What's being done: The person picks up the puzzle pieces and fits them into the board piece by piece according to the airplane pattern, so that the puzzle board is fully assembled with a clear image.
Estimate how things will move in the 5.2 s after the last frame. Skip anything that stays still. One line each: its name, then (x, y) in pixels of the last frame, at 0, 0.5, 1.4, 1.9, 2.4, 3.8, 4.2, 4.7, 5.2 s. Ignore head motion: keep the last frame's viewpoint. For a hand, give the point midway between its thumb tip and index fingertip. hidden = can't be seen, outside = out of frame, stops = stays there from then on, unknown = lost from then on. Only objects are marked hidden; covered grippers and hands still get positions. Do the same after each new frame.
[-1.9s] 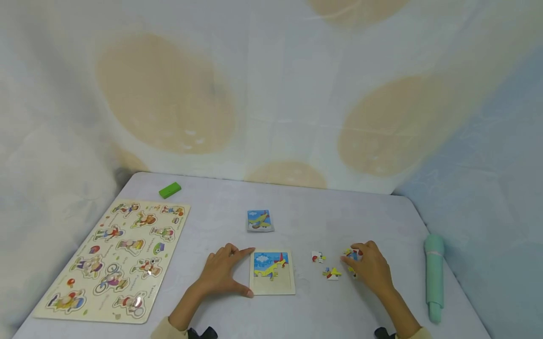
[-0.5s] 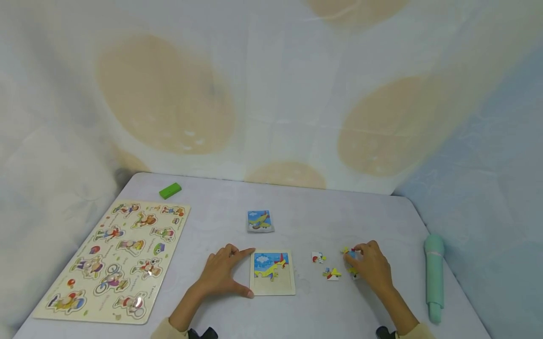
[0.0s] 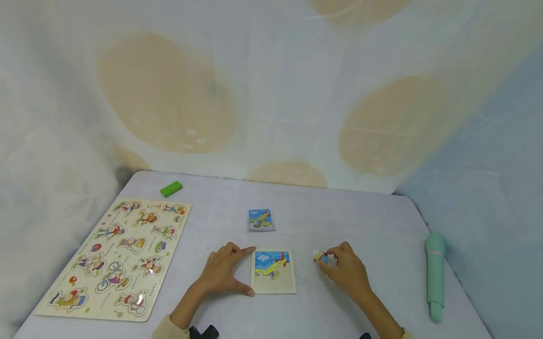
blue sky puzzle piece: (327, 260) (302, 266) (286, 269) stops
white and red puzzle piece: (316, 255) (316, 255) (316, 255) (316, 255) (316, 255) (320, 257) (320, 256) (312, 259) (289, 270)
right hand: (324, 259) (299, 267) (286, 268) (284, 286) (311, 262) (322, 257) (322, 257) (313, 261) (292, 270)

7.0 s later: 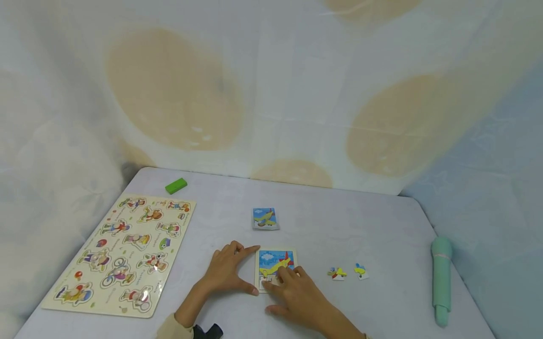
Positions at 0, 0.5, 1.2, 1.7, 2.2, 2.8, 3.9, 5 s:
yellow, red and white puzzle piece: (338, 273) (338, 273) (337, 273) (337, 273) (336, 273) (298, 275) (277, 282) (277, 281)
right hand: (264, 297) (263, 295) (313, 275) (339, 276) (337, 275) (297, 277) (278, 290) (348, 269)

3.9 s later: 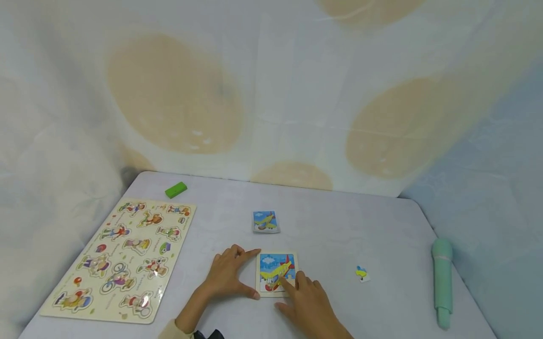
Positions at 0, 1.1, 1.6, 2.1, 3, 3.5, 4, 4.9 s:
white puzzle piece with yellow wingtip: (362, 273) (360, 273) (363, 273) (362, 273) (345, 271) (315, 276) (296, 281) (291, 284)
right hand: (279, 294) (350, 271) (365, 273) (365, 276) (347, 275) (316, 280) (298, 284) (294, 290)

